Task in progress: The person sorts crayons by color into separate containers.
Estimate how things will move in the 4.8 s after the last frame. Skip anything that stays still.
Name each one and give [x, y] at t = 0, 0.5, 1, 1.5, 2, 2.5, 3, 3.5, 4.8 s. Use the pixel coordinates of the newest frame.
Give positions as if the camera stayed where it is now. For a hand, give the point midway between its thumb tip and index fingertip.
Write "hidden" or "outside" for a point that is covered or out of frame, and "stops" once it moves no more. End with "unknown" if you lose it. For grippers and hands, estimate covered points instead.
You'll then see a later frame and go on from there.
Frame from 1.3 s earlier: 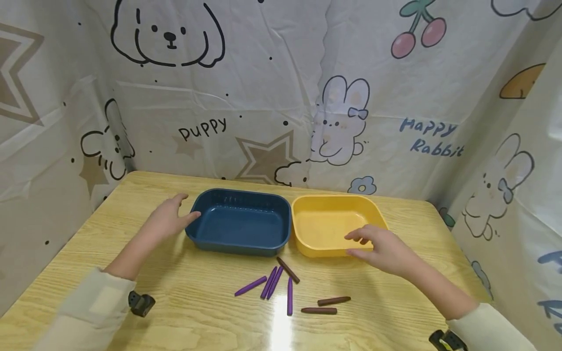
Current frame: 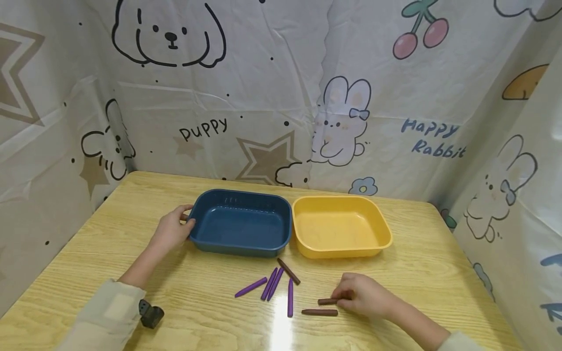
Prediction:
brown crayon: [332, 301] [329, 284] [317, 263] [303, 245] [287, 235] [271, 231] [262, 228] [253, 225] [251, 235]
right hand: [333, 299] [330, 283] [318, 264] [303, 246] [287, 237] [273, 233] [265, 230] [255, 226] [267, 225]

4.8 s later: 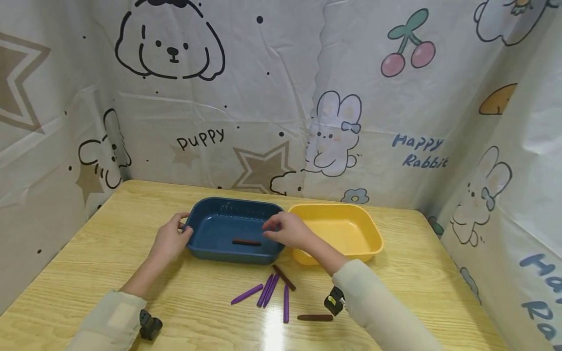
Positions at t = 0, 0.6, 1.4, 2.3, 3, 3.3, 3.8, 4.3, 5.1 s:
brown crayon: [315, 317] [315, 317] [315, 317] [316, 316] [317, 310] [317, 300] [315, 289] [312, 274] [302, 256]
right hand: [263, 231] [280, 242] [306, 278] [318, 312] [321, 310] [319, 301] [318, 289] [314, 275] [304, 257]

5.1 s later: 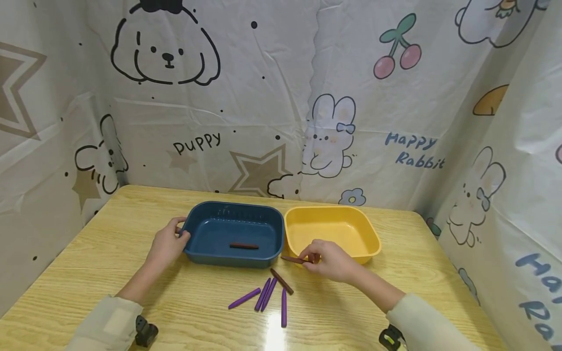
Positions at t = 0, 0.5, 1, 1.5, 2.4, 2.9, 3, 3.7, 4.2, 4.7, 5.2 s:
brown crayon: [297, 260] [290, 247] [282, 237] [276, 231] [256, 231] stops
right hand: [301, 261] [295, 249] [286, 240] [280, 232] [260, 228] [267, 235] [267, 236] [278, 250] [284, 267] [284, 282] [281, 277]

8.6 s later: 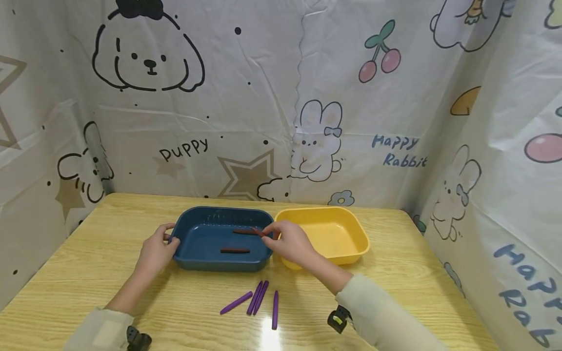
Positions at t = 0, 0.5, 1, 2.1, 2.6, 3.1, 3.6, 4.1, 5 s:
brown crayon: [262, 234] [255, 227] [248, 227] [245, 249] stops
left hand: [178, 231] [177, 232] [177, 232] [177, 232] [178, 232] [178, 231] [177, 228] [185, 238] [220, 264]
right hand: [263, 236] [257, 229] [251, 229] [250, 228] [257, 229] [270, 226] [278, 225] [291, 224] [318, 221]

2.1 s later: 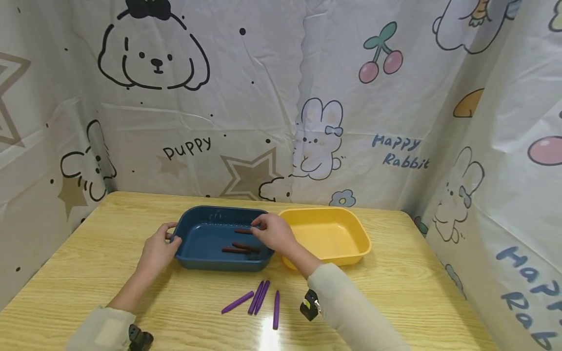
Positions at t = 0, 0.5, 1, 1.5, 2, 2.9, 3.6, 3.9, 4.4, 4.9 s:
left hand: [179, 229] [180, 230] [180, 229] [180, 225] [187, 236] [222, 263] [242, 291] [240, 295] [240, 301] [237, 295]
right hand: [252, 227] [259, 228] [272, 225] [280, 225] [293, 224] [320, 222] [342, 224] [353, 223] [359, 228] [355, 229]

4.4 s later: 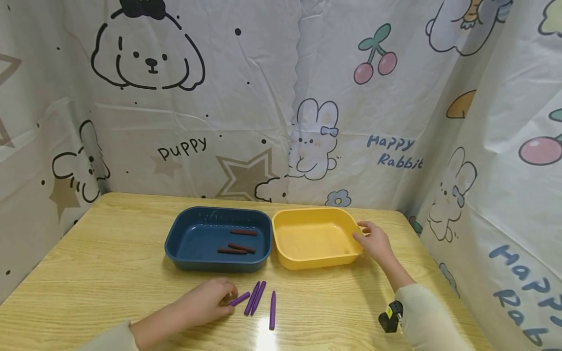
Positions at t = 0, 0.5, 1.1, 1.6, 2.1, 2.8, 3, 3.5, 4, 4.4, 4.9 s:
purple crayon: [236, 300] [234, 296] [243, 274] [255, 252] [270, 242] [286, 233] [290, 232] [296, 232] [301, 232] [294, 247] [294, 247]
left hand: [236, 302] [233, 296] [240, 274] [253, 254] [267, 244] [282, 234] [286, 232] [293, 233] stops

